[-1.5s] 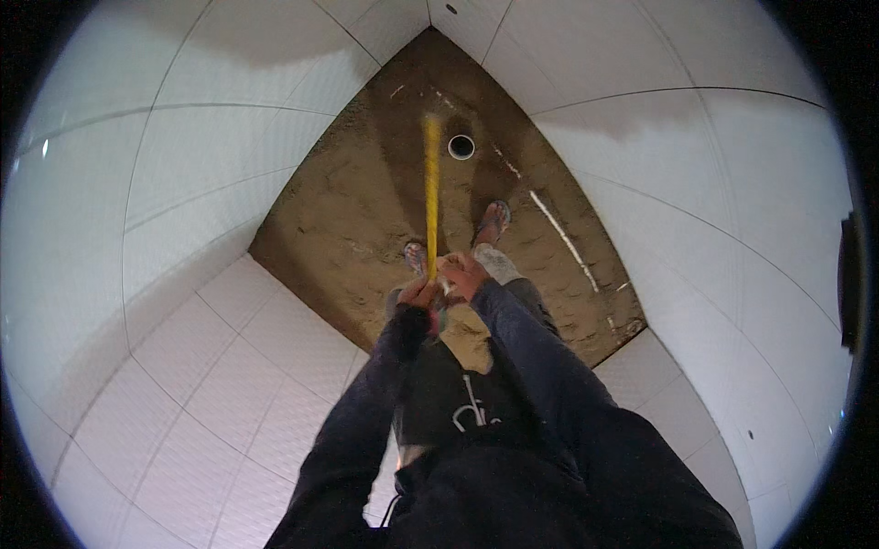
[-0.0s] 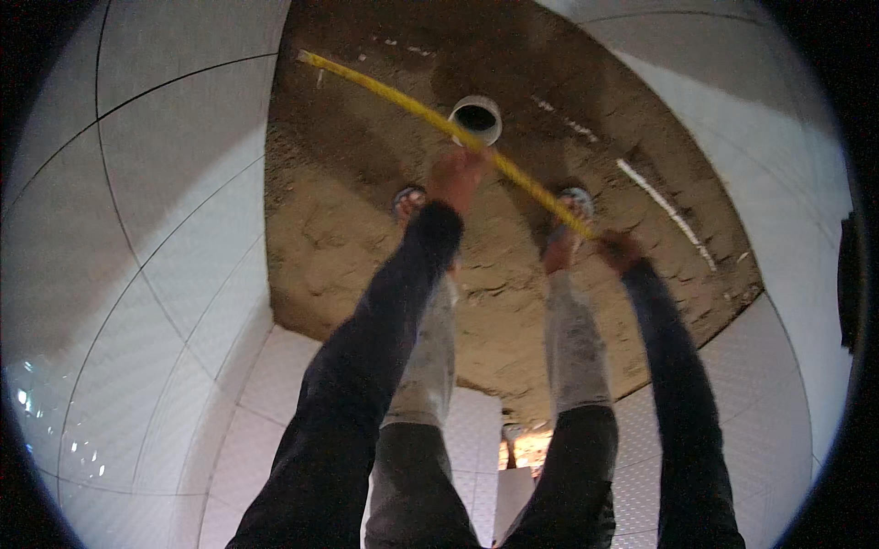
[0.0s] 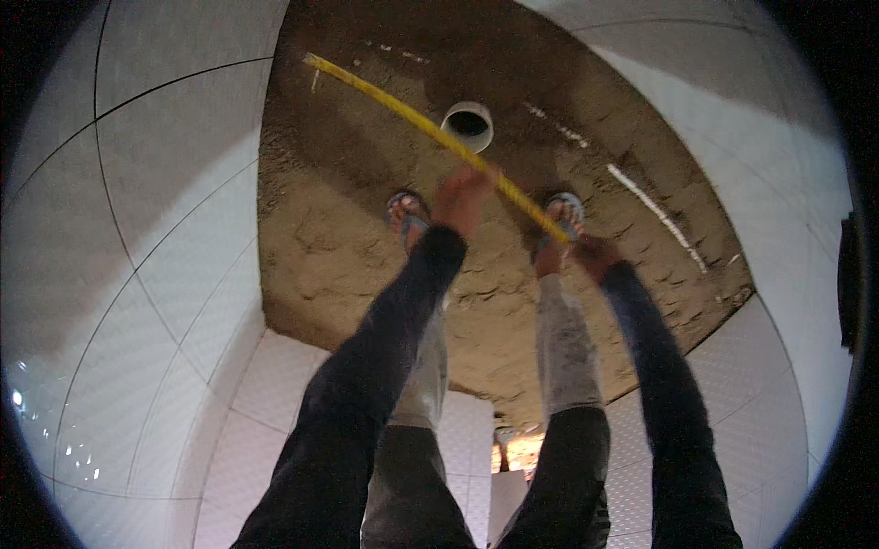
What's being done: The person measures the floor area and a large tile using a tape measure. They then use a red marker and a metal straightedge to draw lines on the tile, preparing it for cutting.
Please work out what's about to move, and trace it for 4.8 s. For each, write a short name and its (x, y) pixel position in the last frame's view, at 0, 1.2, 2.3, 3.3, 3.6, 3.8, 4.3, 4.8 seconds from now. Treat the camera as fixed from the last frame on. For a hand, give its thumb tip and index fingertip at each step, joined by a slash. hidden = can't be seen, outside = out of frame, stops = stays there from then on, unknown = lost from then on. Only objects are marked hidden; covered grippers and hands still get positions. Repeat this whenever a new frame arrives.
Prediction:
pink and green tape measure with yellow blade: (582, 247) (455, 222) (452, 212) stops
left hand: (488, 174)/(480, 181) (461, 181)/(470, 194) (457, 175)/(463, 189) (455, 173)/(461, 187) stops
right hand: (578, 254)/(579, 247) (485, 134)/(489, 139) (483, 343)/(479, 349) (482, 330)/(477, 337) (483, 329)/(477, 334) stops

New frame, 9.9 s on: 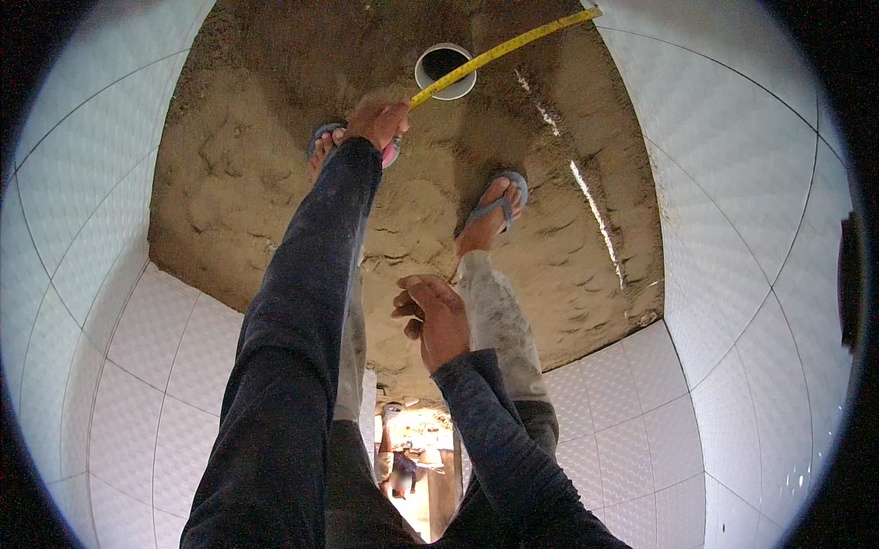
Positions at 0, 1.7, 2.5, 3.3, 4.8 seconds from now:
pink and green tape measure with yellow blade: (390, 150) (457, 501) (536, 491) (550, 491) (528, 483)
large grey square tile: hidden hidden (372, 519) (372, 519) (416, 477)
left hand: (409, 105)/(398, 130) (450, 505)/(466, 497) (519, 486)/(528, 486) (538, 486)/(544, 486) (516, 479)/(524, 478)
right hand: (413, 282)/(402, 287) outside (439, 519)/(437, 514) (394, 510)/(390, 507) (420, 458)/(417, 455)

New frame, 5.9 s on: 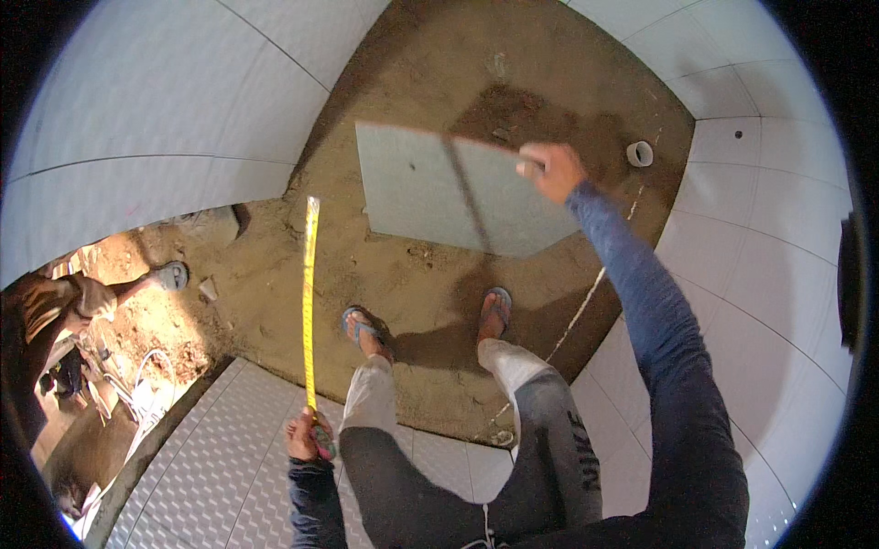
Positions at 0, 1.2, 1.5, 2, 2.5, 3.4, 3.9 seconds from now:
pink and green tape measure with yellow blade: (323, 436) (282, 314) (252, 285) (254, 274) (253, 287) (251, 285) (279, 324)
dirty grey-brown rag: (192, 202) (192, 202) (192, 202) (206, 182) (161, 203) (226, 239) (466, 196)
left hand: (302, 408)/(319, 424) (257, 317)/(270, 313) (231, 290)/(242, 285) (240, 278)/(247, 274) (236, 291)/(244, 285) (231, 290)/(239, 283) (255, 319)/(265, 317)
right hand: (520, 167)/(521, 153) (357, 209)/(349, 203) (236, 230)/(231, 223) (214, 190)/(213, 187) (124, 218)/(120, 211) (170, 240)/(164, 240) (510, 176)/(512, 157)

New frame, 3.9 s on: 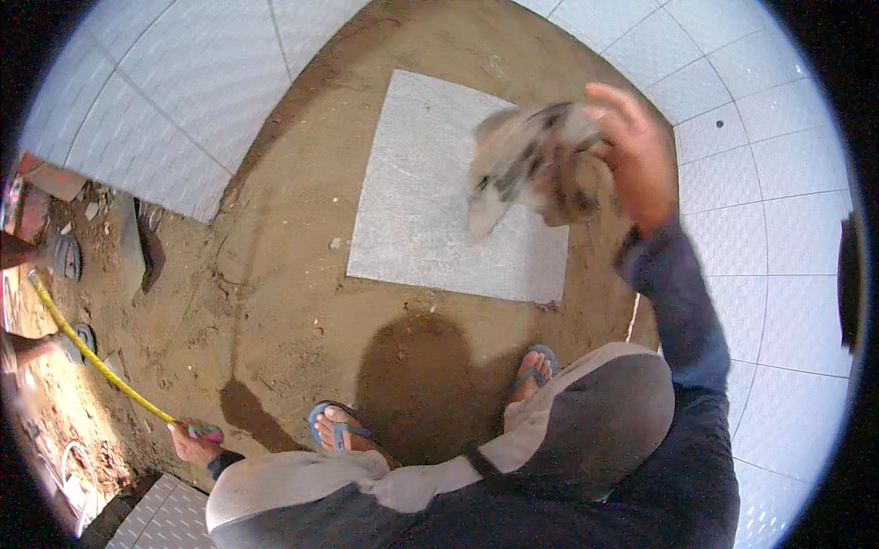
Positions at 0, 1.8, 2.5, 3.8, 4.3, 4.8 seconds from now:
pink and green tape measure with yellow blade: (206, 434) (279, 464) (290, 434) (301, 280) (293, 322) (315, 268)
dirty grey-brown rag: (538, 162) (449, 107) (402, 261) (483, 282) (511, 251) (395, 416)
left hand: (169, 423)/(184, 422) (229, 428)/(263, 446) (239, 398)/(273, 423) (275, 210)/(292, 245) (259, 237)/(276, 261) (308, 178)/(308, 218)
right hand: (609, 119)/(598, 99) (458, 82)/(450, 79) (425, 166)/(424, 158) (485, 271)/(473, 255) (513, 278)/(506, 261) (421, 399)/(405, 394)

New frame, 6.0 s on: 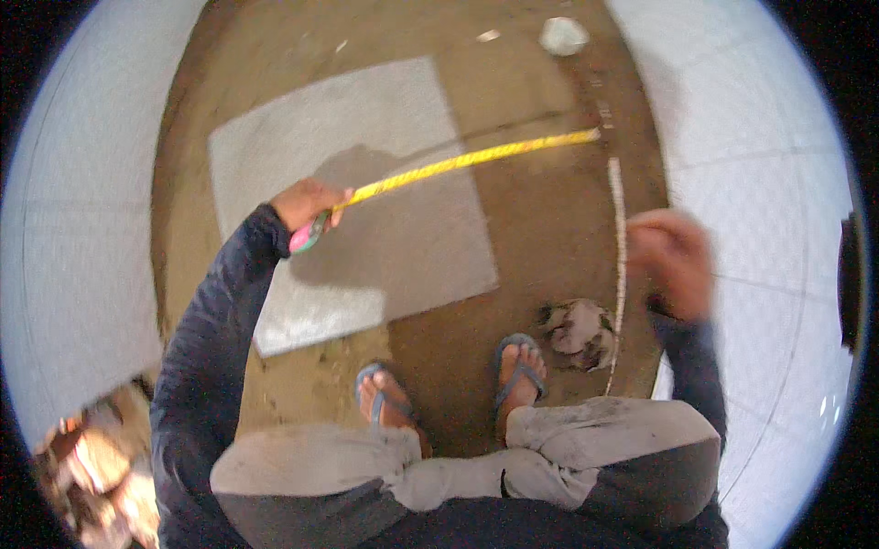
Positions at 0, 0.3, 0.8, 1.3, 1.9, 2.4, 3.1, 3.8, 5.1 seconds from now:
pink and green tape measure with yellow blade: (309, 232) (293, 259) (450, 271) (497, 286) (492, 298) (444, 296) (432, 297) (286, 334) (285, 304)
red marker: hidden hidden (572, 238) (552, 244) (556, 237) (533, 244) (498, 263) (536, 224) (429, 255)
white marker cap: hidden hidden (544, 265) (516, 255) (519, 252) (478, 251) (470, 266) (534, 201) (460, 246)
left hand: (362, 187)/(342, 217) (334, 212)/(318, 244) (483, 203)/(481, 232) (506, 243)/(490, 256) (512, 243)/(494, 252) (480, 236)/(460, 257) (465, 241)/(443, 263) (316, 295)/(302, 314) (322, 291)/(316, 293)

